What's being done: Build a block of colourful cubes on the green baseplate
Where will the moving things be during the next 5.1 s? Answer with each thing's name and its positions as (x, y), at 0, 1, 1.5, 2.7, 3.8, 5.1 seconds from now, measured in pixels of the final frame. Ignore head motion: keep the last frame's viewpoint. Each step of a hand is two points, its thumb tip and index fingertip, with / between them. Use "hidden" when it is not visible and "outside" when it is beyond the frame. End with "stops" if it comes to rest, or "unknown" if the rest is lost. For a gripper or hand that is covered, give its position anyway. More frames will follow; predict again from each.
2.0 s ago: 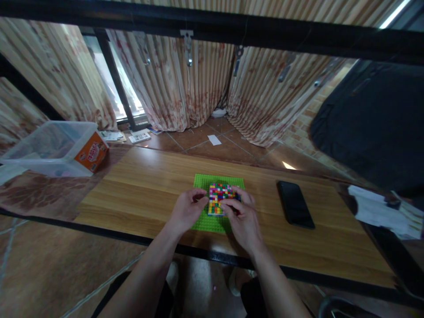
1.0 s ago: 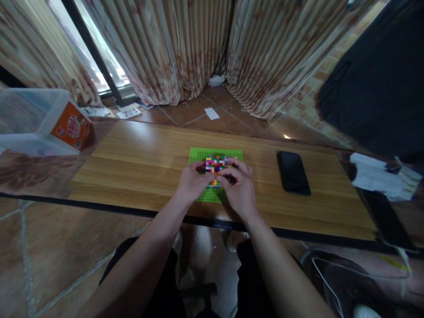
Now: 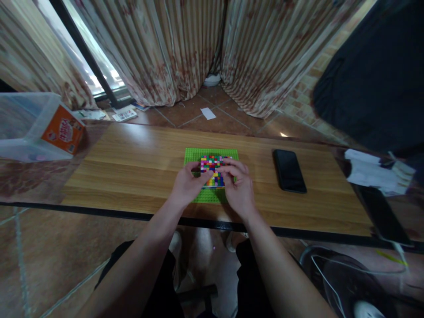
left hand: (212, 171)/(207, 167) (203, 154)/(202, 152) (208, 161)/(202, 149) (196, 149)/(199, 149) (210, 154)/(211, 145) (231, 162)/(232, 148)
right hand: (225, 172)/(216, 172) (233, 158)/(230, 153) (226, 159)/(224, 150) (236, 155)/(229, 152) (226, 161)/(225, 151) (217, 172)/(213, 156)

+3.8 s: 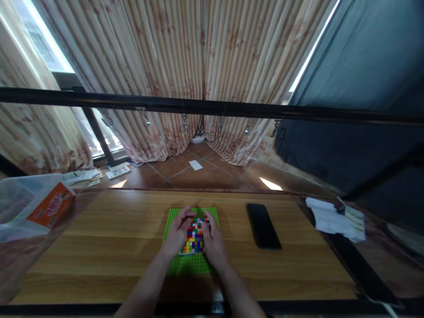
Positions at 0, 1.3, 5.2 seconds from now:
left hand: (191, 217)/(192, 207) (209, 223)/(210, 208) (190, 226)/(186, 214)
right hand: (205, 223)/(204, 211) (195, 239)/(191, 221) (193, 255)/(189, 247)

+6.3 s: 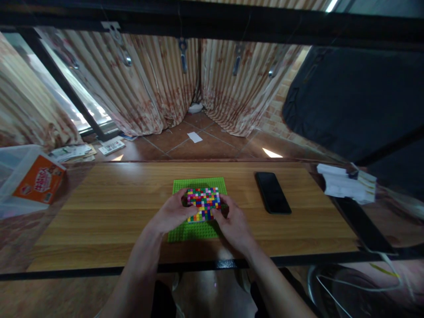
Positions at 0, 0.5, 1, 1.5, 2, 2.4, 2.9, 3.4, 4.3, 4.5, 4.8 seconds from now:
left hand: (200, 209)/(199, 197) (197, 216)/(193, 186) (198, 216)/(203, 186) (197, 216)/(202, 184) (203, 205)/(195, 180) (191, 187)/(193, 181) (194, 189)/(197, 183) (192, 188)/(195, 184) (199, 194)/(196, 190) stops
right hand: (214, 209)/(217, 196) (214, 210)/(218, 188) (207, 209)/(205, 188) (205, 210)/(207, 186) (212, 197)/(216, 178) (217, 189)/(214, 180) (216, 189)/(212, 182) (217, 189)/(212, 184) (212, 194)/(215, 190) stops

